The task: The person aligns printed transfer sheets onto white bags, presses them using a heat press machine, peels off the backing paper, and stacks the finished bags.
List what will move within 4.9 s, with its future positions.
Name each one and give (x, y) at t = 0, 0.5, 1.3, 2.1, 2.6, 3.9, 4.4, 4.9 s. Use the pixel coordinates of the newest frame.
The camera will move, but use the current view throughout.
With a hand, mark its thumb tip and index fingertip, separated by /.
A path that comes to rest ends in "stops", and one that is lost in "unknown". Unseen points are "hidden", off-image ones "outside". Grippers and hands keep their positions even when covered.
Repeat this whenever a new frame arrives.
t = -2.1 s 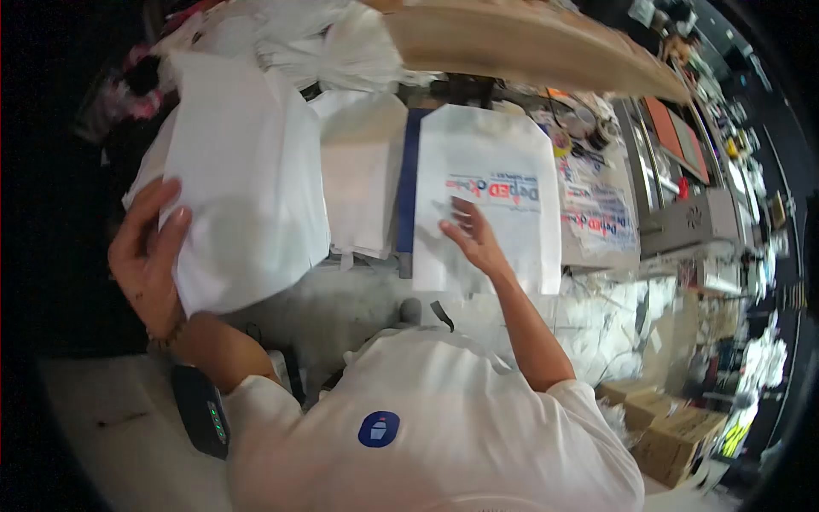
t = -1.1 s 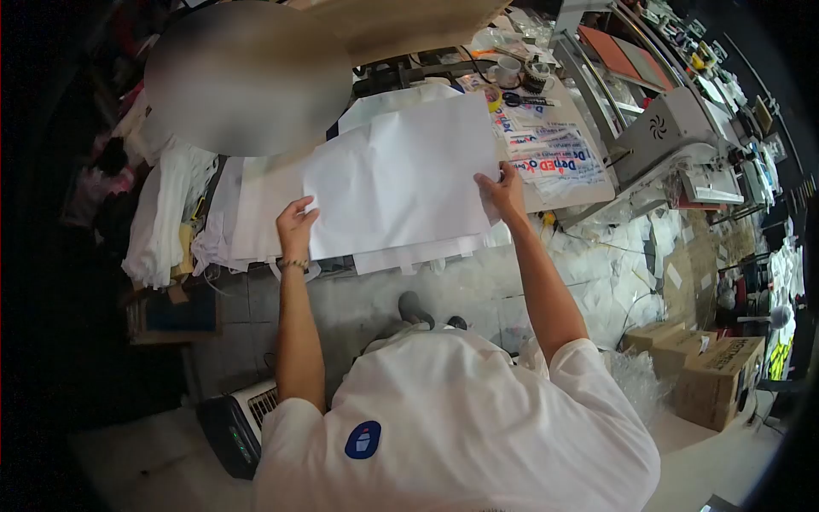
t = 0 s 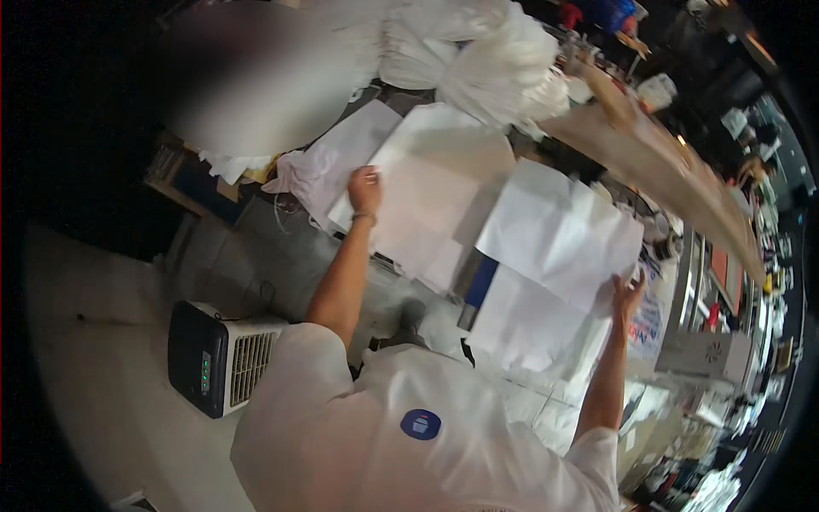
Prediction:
large white paper sheet: (356, 143) (356, 143) (356, 143) (321, 113) (447, 240) (531, 295) (533, 301) (536, 309)
small crumpled white cloth: (301, 177) (301, 177) (304, 149) (328, 163) stops
left hand: (380, 171)/(374, 164) (325, 209)/(306, 212) (309, 151)/(303, 147) (342, 9)/outside (262, 202)/(251, 148) (700, 252)/(738, 227) unknown
right hand: (614, 274)/(641, 265) (569, 261)/(582, 251) (560, 262)/(568, 252) (551, 255)/(561, 246) (516, 297)/(490, 272) (604, 330)/(624, 318) unknown

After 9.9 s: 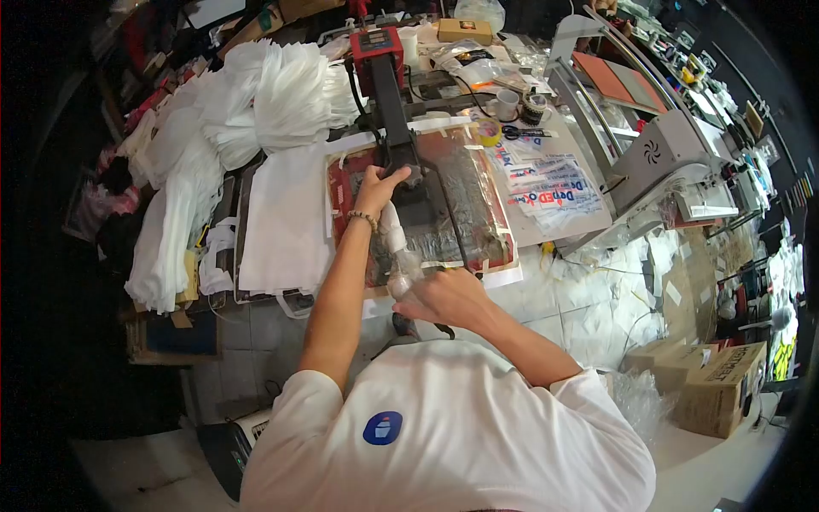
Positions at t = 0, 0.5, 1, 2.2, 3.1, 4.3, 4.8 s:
heat press upper platen with handle: (420, 205) (421, 208) (424, 209) (420, 200) (424, 204) (414, 215) (379, 194)
left hand: (409, 166)/(386, 169) (408, 167)/(386, 171) (410, 167)/(389, 169) (410, 167)/(386, 173) (409, 167)/(387, 174) (409, 158)/(384, 160) (277, 170)/(282, 164)
right hand: (402, 305)/(432, 297) (401, 306)/(430, 299) (399, 307)/(431, 298) (481, 253)/(484, 244) (517, 212)/(522, 210) (414, 323)/(440, 286) (284, 84)/(379, 60)

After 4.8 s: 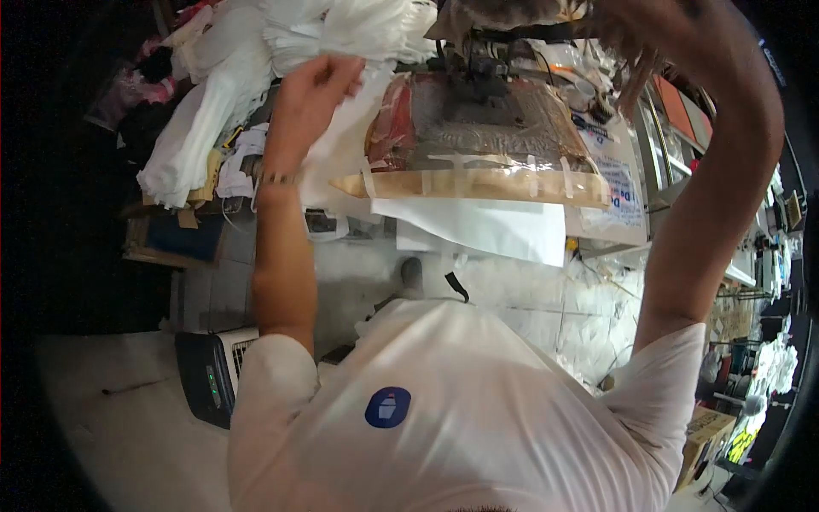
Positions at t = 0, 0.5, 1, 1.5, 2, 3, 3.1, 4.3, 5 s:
large white paper sheet: hidden hidden (481, 119) (470, 125) (475, 123) (376, 121) (340, 125) (252, 131) (252, 131)
heat press upper platen with handle: (476, 128) (475, 110) (489, 87) (489, 19) (491, 12) stops
left hand: (363, 70)/(366, 68) (369, 142)/(364, 135) (306, 70)/(320, 69) (393, 134)/(378, 123) (407, 129)/(417, 111) (319, 139)/(315, 136) (281, 141)/(274, 140) (420, 165)/(424, 155) (449, 121)/(444, 121)
right hand: outside outside outside outside (517, 185)/(529, 149) (404, 219)/(400, 199) (416, 207)/(414, 190) (458, 193)/(466, 177) (475, 213)/(485, 192)

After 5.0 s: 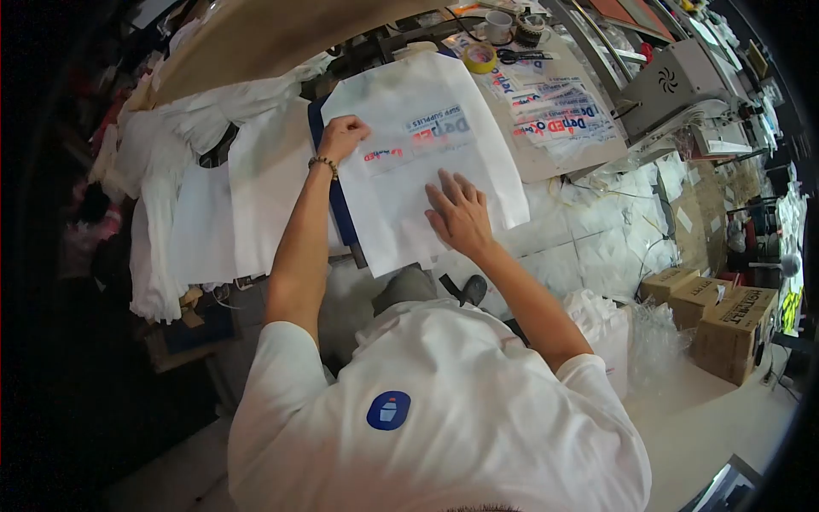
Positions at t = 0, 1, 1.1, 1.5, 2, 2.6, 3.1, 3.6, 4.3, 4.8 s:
white tote bag: (420, 160) (409, 156) (413, 156) (611, 253) (602, 381) (599, 348) (599, 348) hidden hidden hidden
white tote bag: (269, 192) (269, 192) (269, 192) (269, 192) (269, 192) (269, 192) (269, 192) (287, 189) (250, 236) (335, 202)
printed logo transfer sheet: hidden hidden hidden hidden hidden hidden (560, 121) (560, 121) (563, 115) (579, 112)
left hand: (368, 125)/(364, 127) (254, 233)/(253, 236) (268, 283)/(267, 283) (319, 302)/(317, 302) (342, 311)/(338, 311) (370, 327)/(363, 328) (280, 219)/(279, 224) (245, 214)/(231, 214) (192, 225)/(173, 220) unknown
right hand: (432, 211)/(432, 185) (488, 117)/(494, 114) (501, 119)/(503, 118) (640, 306)/(649, 297) (584, 402)/(592, 412) (570, 384)/(571, 407) (582, 223)/(589, 215) (527, 142)/(543, 121) (531, 139)/(534, 136) unknown

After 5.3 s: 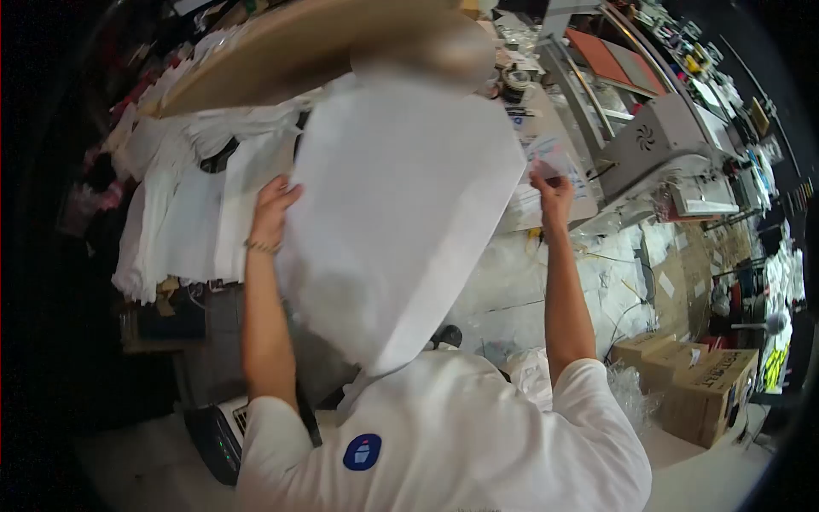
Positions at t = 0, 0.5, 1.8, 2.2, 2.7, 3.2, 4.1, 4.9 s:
white tote bag: (397, 211) (377, 190) (374, 194) (374, 194) (374, 194) hidden hidden hidden
printed logo transfer sheet: (548, 160) (430, 126) (319, 142) (304, 133) (294, 119) hidden hidden hidden
heat press upper platen with handle: (307, 51) (307, 51) (314, 53) (311, 55) (317, 57) (384, 179) (409, 194) (385, 187)
left hand: (298, 184)/(296, 178) (315, 199)/(306, 201) (236, 71)/(246, 28) (237, 98)/(236, 59) (241, 113)/(225, 75) (396, 318)/(367, 298) (354, 155)/(343, 153) (357, 159)/(343, 156)
right hand: (532, 169)/(539, 165) (462, 149)/(459, 135) (386, 193)/(384, 175) (389, 193)/(385, 176) (387, 211)/(388, 196) (406, 336)/(418, 322) (359, 321)/(367, 285) (365, 316)/(363, 281)

